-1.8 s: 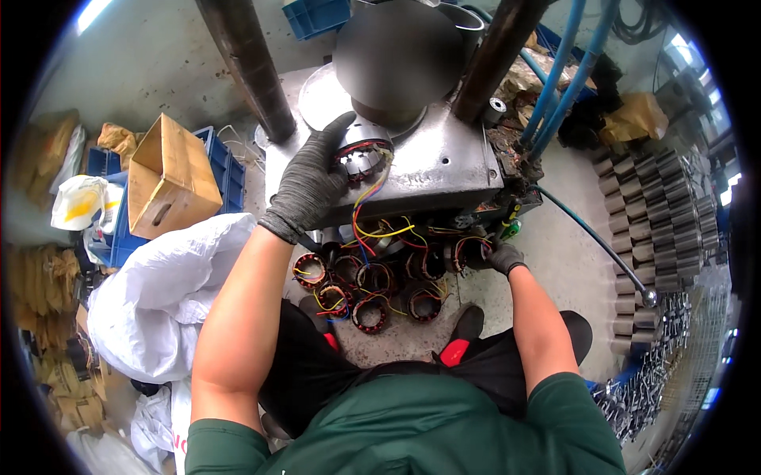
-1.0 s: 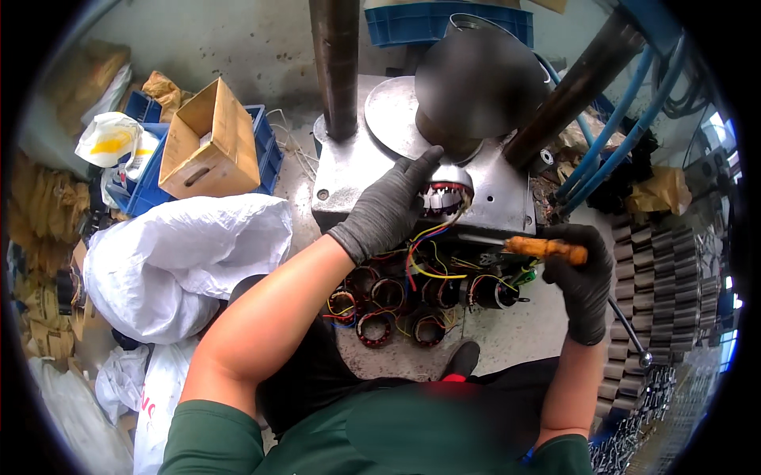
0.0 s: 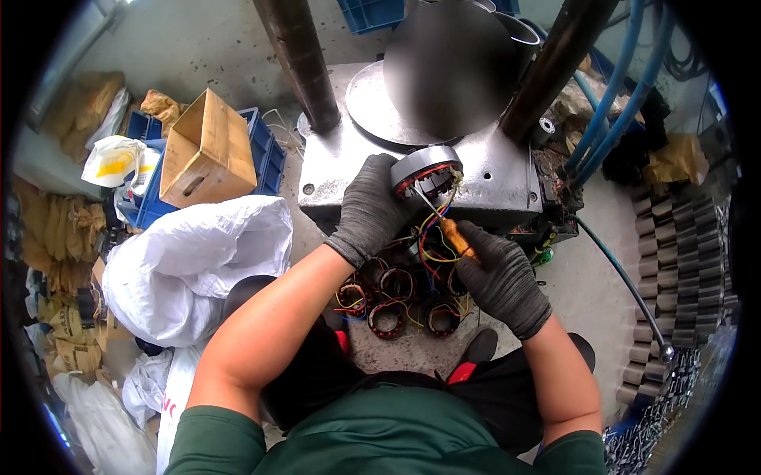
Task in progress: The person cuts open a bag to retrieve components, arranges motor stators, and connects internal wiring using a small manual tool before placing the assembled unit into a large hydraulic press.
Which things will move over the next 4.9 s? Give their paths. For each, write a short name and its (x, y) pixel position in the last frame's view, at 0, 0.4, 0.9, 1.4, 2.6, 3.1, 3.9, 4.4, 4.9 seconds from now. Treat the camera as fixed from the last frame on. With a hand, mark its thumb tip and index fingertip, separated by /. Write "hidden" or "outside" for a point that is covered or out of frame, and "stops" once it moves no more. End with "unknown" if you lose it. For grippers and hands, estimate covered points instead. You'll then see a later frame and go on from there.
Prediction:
motor stator with colored lead wires: (427, 177) (409, 157) (407, 151) (412, 158) (423, 156) stops
orange-handled screwdriver: (447, 226) (440, 206) (431, 174) (416, 168) (461, 172) (451, 175) (437, 170) (457, 172) (439, 175)
right hand: (459, 265)/(460, 225) (451, 233)/(457, 206) (482, 157)/(475, 151) (467, 133)/(435, 128) (501, 154)/(469, 154) (506, 146)/(473, 141) (493, 144)/(465, 145) (499, 145)/(472, 143) (483, 146)/(457, 144)

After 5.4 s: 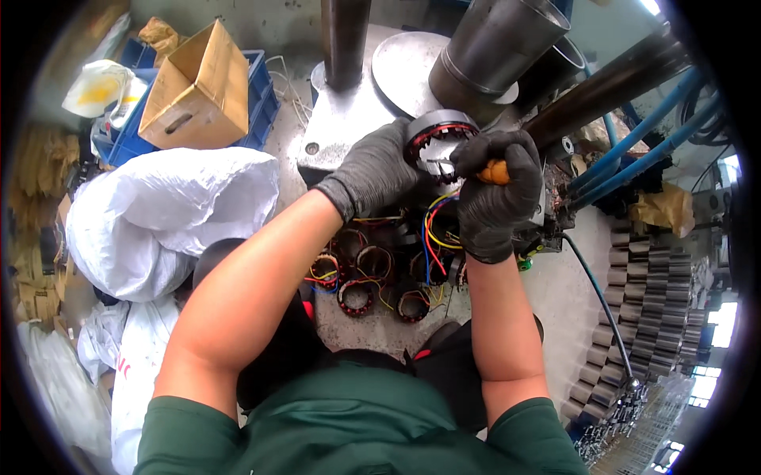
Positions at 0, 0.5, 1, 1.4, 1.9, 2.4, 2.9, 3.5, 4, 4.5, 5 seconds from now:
motor stator with colored lead wires: (442, 144) (444, 146) (446, 146) (443, 144) (450, 156) (447, 155) (434, 140) (446, 147) (446, 146) (426, 134) (432, 137)
orange-handled screwdriver: (473, 169) (476, 168) (484, 169) (482, 175) (478, 215) (461, 210) (443, 196) (455, 195) (461, 202) (522, 208) (562, 211)
left hand: (443, 185)/(421, 135) (440, 187)/(419, 137) (447, 190)/(426, 137) (445, 185)/(420, 135) (446, 192)/(419, 142) (445, 184)/(424, 140) (430, 167)/(414, 128) (436, 178)/(421, 138) (438, 173)/(421, 130) (416, 165)/(404, 121) (432, 173)/(407, 136)
right hand: (524, 150)/(495, 142) (541, 153)/(508, 146) (545, 153)/(516, 143) (529, 164)/(510, 153) (490, 251)/(496, 224) (470, 239)/(477, 207) (448, 226)/(453, 196) (460, 222)/(462, 194) (468, 226)/(471, 202) (523, 235)/(521, 213) (591, 221)/(597, 194)

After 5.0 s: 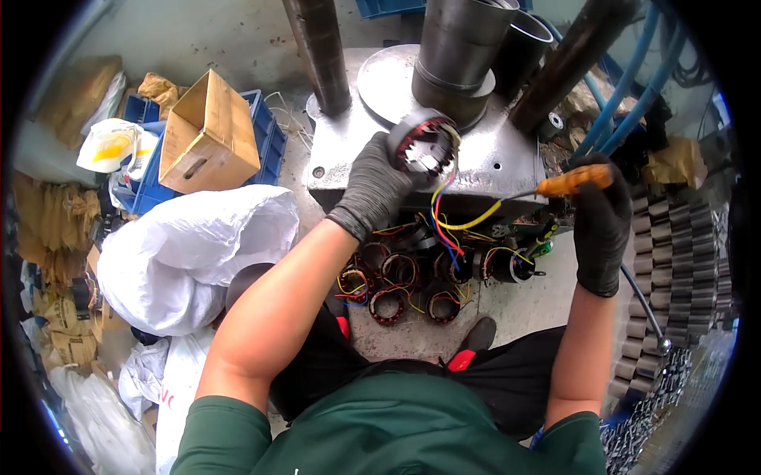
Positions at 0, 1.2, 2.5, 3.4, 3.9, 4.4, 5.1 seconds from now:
motor stator with colored lead wires: (424, 144) (448, 149) (440, 154) stops
orange-handled screwdriver: (554, 185) (482, 156) (470, 155) (469, 161) (474, 161) (495, 157) (471, 159)
left hand: (431, 177)/(402, 147) (453, 188)/(422, 150) (450, 188)/(425, 147) stops
right hand: (583, 188)/(586, 160) (545, 128)/(510, 131) (522, 122)/(494, 131) (518, 130)/(490, 136) (518, 132)/(492, 138) (532, 128)/(506, 135) (518, 130)/(497, 136)

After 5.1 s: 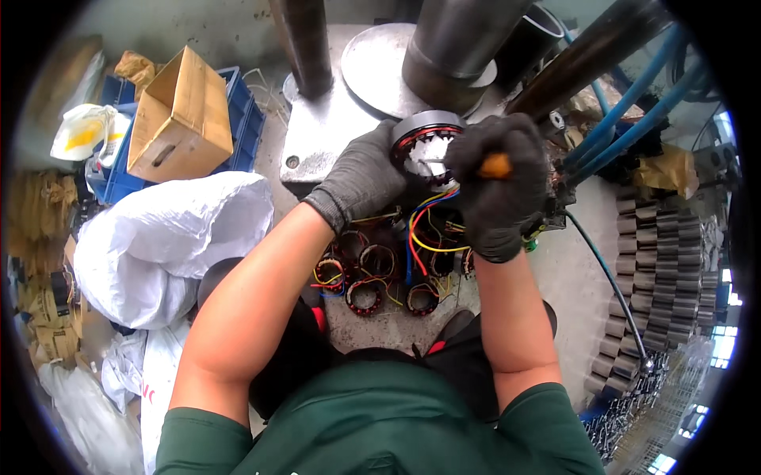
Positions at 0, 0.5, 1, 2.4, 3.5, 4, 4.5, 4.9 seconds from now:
motor stator with colored lead wires: (428, 147) (432, 146) (424, 142) (505, 231) (461, 259) (461, 248) (455, 238) (459, 237)
orange-handled screwdriver: (468, 164) (488, 164) (553, 211) hidden hidden hidden hidden hidden
left hand: (436, 192)/(407, 139) (438, 184)/(409, 135) (431, 184)/(413, 141) (466, 321)/(482, 294) (435, 254)/(467, 238) (443, 241)/(466, 205) (444, 229)/(450, 187) (448, 222)/(451, 183)
right hand: (526, 137)/(500, 140) (529, 137)/(503, 142) (556, 192)/(555, 180) (460, 273)/(511, 197) (517, 224)/(455, 218) (479, 262)/(458, 215) (454, 272)/(462, 209) (447, 268)/(464, 212)

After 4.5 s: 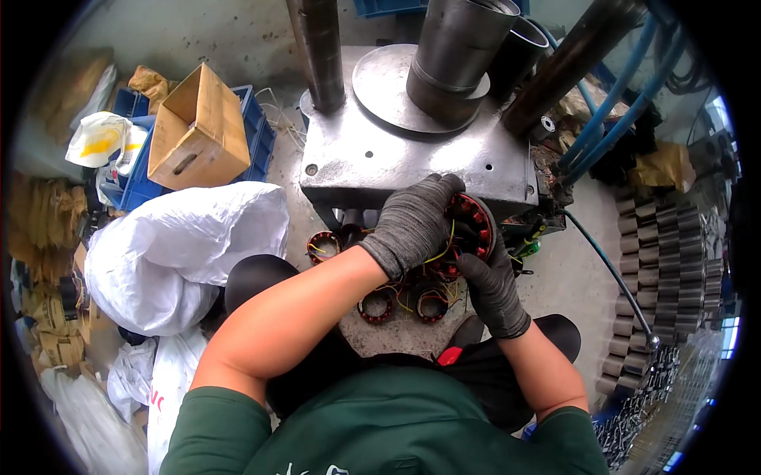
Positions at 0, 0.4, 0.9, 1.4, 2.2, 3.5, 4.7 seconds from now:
motor stator with colored lead wires: (461, 233) (465, 232) (484, 221) (489, 220) (491, 201) (471, 233) (480, 262)
thin metal rod: hidden hidden hidden hidden hidden (579, 227) (544, 245)
left hand: (451, 227)/(454, 188) (454, 220)/(454, 185) (478, 254)/(469, 178) (468, 267)/(488, 180) (473, 246)/(487, 200) (456, 271)/(466, 216) (462, 313)/(463, 274)
right hand: (462, 260)/(466, 206) (455, 258)/(468, 210) (500, 246)/(483, 201) (498, 252)/(484, 198) (502, 239)/(490, 188) (589, 235)/(574, 194) (566, 256)/(540, 237)

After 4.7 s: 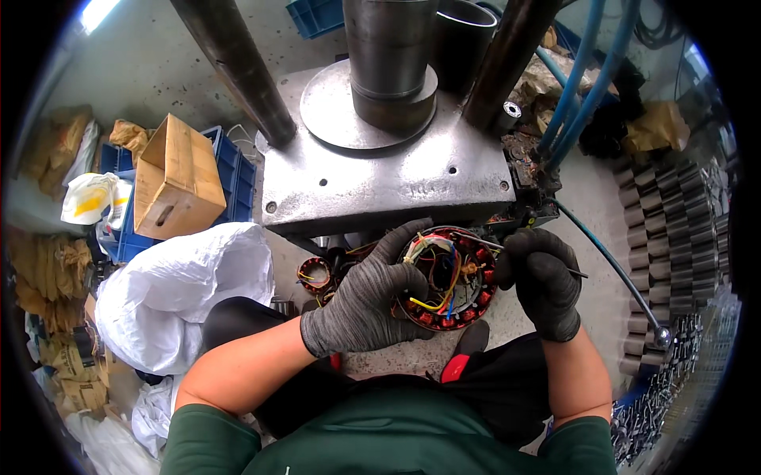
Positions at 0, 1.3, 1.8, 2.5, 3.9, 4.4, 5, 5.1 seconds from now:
thin metal rod: (514, 252) (513, 252) (532, 233) (535, 286) (501, 284) (555, 275) (535, 289) (525, 289)
left hand: (432, 335)/(427, 294) (433, 329)/(423, 289) (432, 328)/(424, 289) (425, 287)/(431, 229) (416, 300)/(442, 235) (423, 298)/(429, 217) (432, 318)/(428, 283) (433, 319)/(423, 288)
right hand: (540, 261)/(510, 242) (532, 255)/(503, 249) (553, 242)/(529, 222) (526, 292)/(513, 277) (482, 281)/(480, 268) (539, 276)/(523, 267) (515, 285)/(512, 272) (508, 287)/(505, 272)

